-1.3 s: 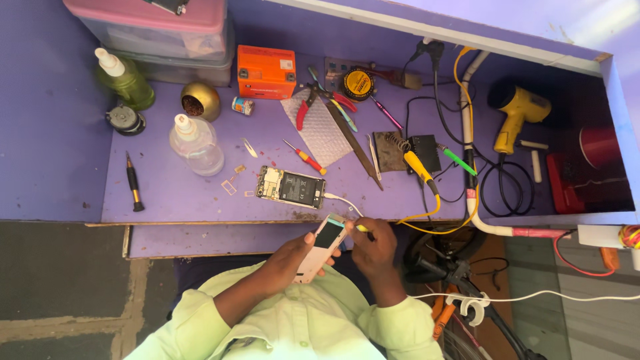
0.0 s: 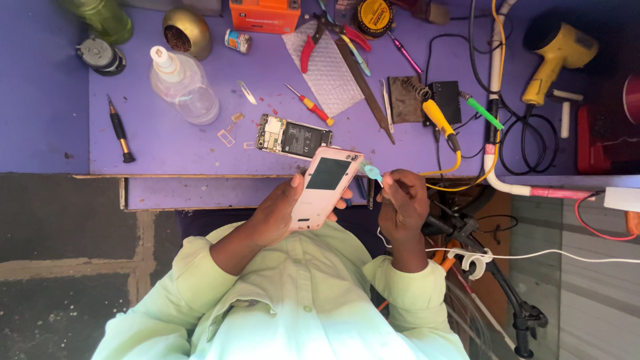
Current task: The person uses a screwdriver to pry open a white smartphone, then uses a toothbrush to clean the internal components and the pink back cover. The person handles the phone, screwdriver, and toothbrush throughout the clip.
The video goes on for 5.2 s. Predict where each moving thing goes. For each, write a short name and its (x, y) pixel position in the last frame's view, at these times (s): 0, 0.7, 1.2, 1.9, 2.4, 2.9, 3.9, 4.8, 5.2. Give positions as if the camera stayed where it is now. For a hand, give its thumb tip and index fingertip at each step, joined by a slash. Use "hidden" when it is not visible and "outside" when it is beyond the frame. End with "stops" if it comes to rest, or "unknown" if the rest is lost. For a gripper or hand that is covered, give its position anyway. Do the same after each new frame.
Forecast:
pink phone back cover: (324, 188) (323, 185) (332, 159) (314, 142) (309, 149) (304, 166) (307, 167) (285, 150) (313, 165)
blue and yellow-green toothbrush: (388, 187) (383, 190) (329, 193) (322, 193) (319, 199) (322, 190) (321, 201) (317, 217) (331, 215)
left hand: (295, 175)/(342, 180) (299, 180)/(339, 170) (311, 181)/(339, 141) (282, 164)/(322, 115) (271, 157)/(318, 121) (269, 169)/(314, 139) (273, 168)/(317, 148) (253, 158)/(287, 121) (297, 169)/(298, 132)
right hand: (388, 184)/(383, 176) (378, 192)/(387, 174) (327, 208)/(331, 185) (326, 203)/(323, 186) (322, 210)/(316, 197) (340, 188)/(337, 178) (332, 200)/(333, 192) (317, 223)/(321, 212) (309, 210)/(318, 199)

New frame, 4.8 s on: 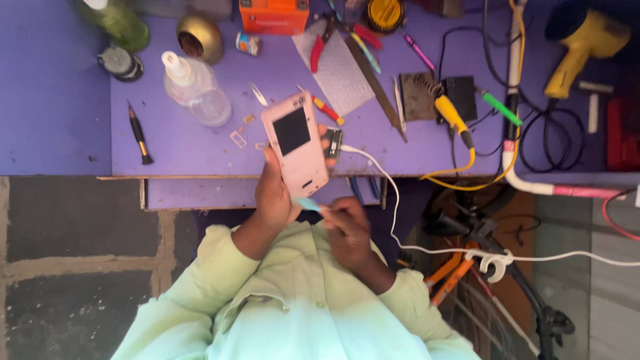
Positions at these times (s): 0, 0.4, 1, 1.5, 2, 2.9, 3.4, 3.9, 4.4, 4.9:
pink phone back cover: (296, 146) (323, 161) (323, 161) (308, 152) (311, 137) (316, 146) (312, 148) (310, 151) (319, 180) (322, 180)
blue and yellow-green toothbrush: (328, 214) (342, 212) (340, 203) (351, 202) (358, 200) (333, 219) (341, 206) (372, 209) (375, 141) (387, 114)
left hand: (264, 154)/(298, 118) (308, 165)/(309, 129) (286, 152)/(332, 137) (278, 147)/(319, 128) (280, 140)/(322, 118) (287, 145)/(327, 129) (284, 152)/(321, 131) (279, 152)/(319, 134) (292, 174)/(326, 162) (314, 193)/(317, 169)
right hand: (328, 220)/(332, 210) (320, 207)/(329, 196) (332, 202)/(324, 198) (344, 209)/(354, 184) (350, 207)/(362, 181) (329, 223)/(332, 198) (332, 221)/(329, 206) (386, 206)/(386, 189) (381, 155)/(389, 143) (309, 230)/(333, 184)

